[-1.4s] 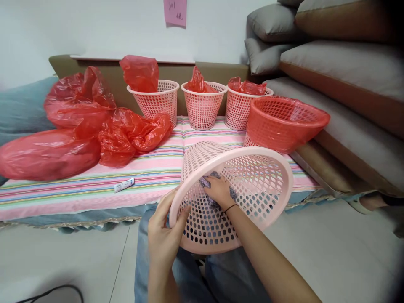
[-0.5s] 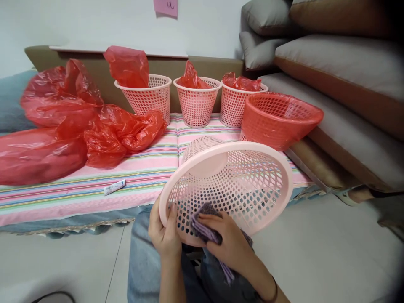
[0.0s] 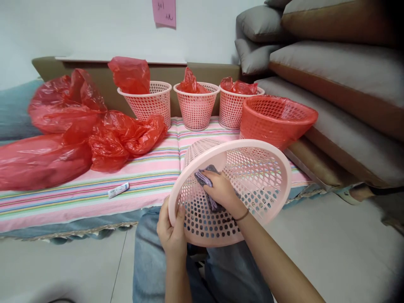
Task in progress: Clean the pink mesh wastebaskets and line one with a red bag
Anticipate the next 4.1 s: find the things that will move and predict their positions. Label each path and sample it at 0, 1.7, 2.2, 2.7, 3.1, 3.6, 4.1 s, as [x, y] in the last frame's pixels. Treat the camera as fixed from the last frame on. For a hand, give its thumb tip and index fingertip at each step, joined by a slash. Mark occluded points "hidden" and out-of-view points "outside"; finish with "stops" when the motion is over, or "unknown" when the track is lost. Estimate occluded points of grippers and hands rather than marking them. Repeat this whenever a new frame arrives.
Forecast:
grey and purple cleaning cloth: [210, 183] [225, 234] [225, 234] [225, 234] [215, 236] [215, 232] [209, 203]

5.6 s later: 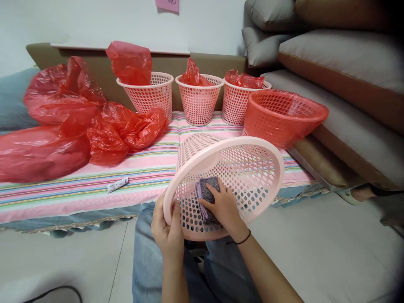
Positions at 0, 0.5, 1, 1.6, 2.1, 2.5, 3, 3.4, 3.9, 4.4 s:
grey and purple cleaning cloth: [210, 199] [214, 200] [207, 188] [210, 183] [207, 186] [204, 185] [203, 187] [207, 169] [201, 186] [217, 227]
left hand: [177, 201]/[170, 191] [182, 201]/[178, 189] [182, 201]/[178, 190] [183, 201]/[177, 189] [184, 200]/[179, 188] [183, 200]/[178, 189] [183, 201]/[177, 189] [179, 201]/[174, 192] [181, 199]/[175, 190] [176, 200]/[169, 193]
right hand: [200, 198]/[207, 184] [215, 197]/[208, 182] [212, 185]/[202, 181] [209, 195]/[208, 181] [210, 194]/[206, 186] [200, 194]/[199, 180] [203, 197]/[195, 183] [206, 172]/[202, 165] [201, 188]/[196, 184] [224, 231]/[203, 223]

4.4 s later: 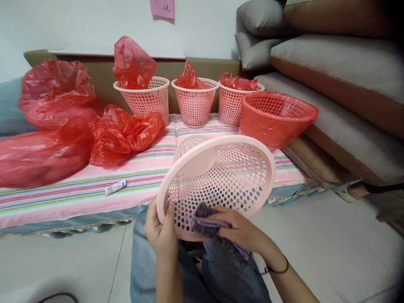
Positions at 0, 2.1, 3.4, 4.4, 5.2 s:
grey and purple cleaning cloth: [213, 226] [212, 202] [196, 194] [197, 176] [211, 200]
left hand: [173, 201]/[165, 194] [231, 233]/[214, 187] [168, 204]/[158, 196] [170, 207]/[161, 197] [172, 206]/[166, 197]

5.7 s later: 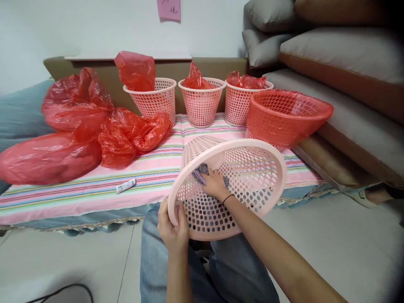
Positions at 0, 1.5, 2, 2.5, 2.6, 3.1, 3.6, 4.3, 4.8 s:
grey and purple cleaning cloth: [204, 176] [207, 174] [206, 193] [221, 224] [218, 192] [208, 178] [221, 238] [207, 178] [213, 224]
left hand: [181, 204]/[171, 196] [190, 207]/[180, 194] [178, 207]/[171, 199] [176, 203]/[168, 196] [176, 203]/[168, 195] [182, 201]/[175, 195] [179, 200]/[170, 194] [179, 206]/[172, 195] [171, 206]/[163, 196]
right hand: [204, 184]/[199, 175] [208, 181]/[203, 172] [208, 202]/[199, 189] [227, 234]/[206, 213] [221, 201]/[207, 185] [210, 186]/[204, 179] [237, 256]/[210, 231] [204, 183]/[201, 176] [223, 239]/[203, 222]

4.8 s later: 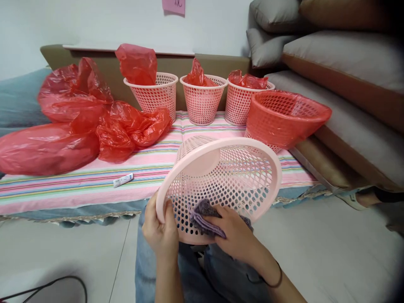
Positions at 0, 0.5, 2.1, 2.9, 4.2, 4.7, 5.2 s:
pink mesh wastebasket: [219, 188] [222, 186] [227, 180] [222, 185] [220, 190] [221, 188] [226, 186]
grey and purple cleaning cloth: [209, 220] [216, 200] [202, 188] [201, 168] [203, 207] [211, 234] [200, 175]
left hand: [168, 200]/[160, 191] [178, 198]/[171, 190] [183, 198]/[177, 192] [178, 200]/[171, 192] [174, 200]/[168, 192] [175, 202]/[169, 193] [178, 201]/[173, 193]
right hand: [218, 235]/[199, 217] [228, 217]/[206, 197] [205, 196]/[193, 187] [204, 172]/[196, 165] [208, 218]/[196, 205] [227, 252]/[201, 232] [200, 175]/[194, 170]

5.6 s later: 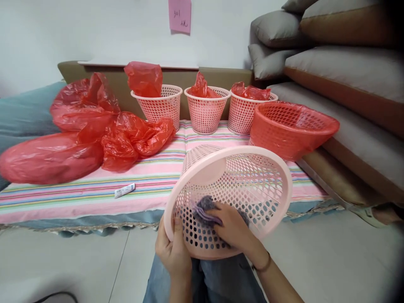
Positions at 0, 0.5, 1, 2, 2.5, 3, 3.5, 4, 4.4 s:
pink mesh wastebasket: [227, 199] [233, 200] [236, 199] [221, 201] [234, 189] [228, 189] [227, 191] [233, 193] [232, 193]
grey and purple cleaning cloth: [209, 214] [216, 192] [207, 186] [210, 184] [205, 187] [204, 189] [222, 227] [205, 181] [205, 182]
left hand: [178, 216]/[171, 207] [181, 216]/[178, 206] [187, 216]/[181, 203] [176, 218]/[170, 208] [196, 214]/[176, 198] [191, 217]/[173, 213] [185, 215]/[166, 206] [183, 217]/[168, 204] [159, 220]/[146, 207]
right hand: [217, 223]/[203, 215] [221, 203]/[207, 191] [208, 194]/[202, 187] [211, 193]/[204, 185] [204, 177]/[206, 178] [204, 193]/[200, 191] [229, 238]/[210, 218] [204, 185]/[202, 181] [205, 186]/[203, 182]

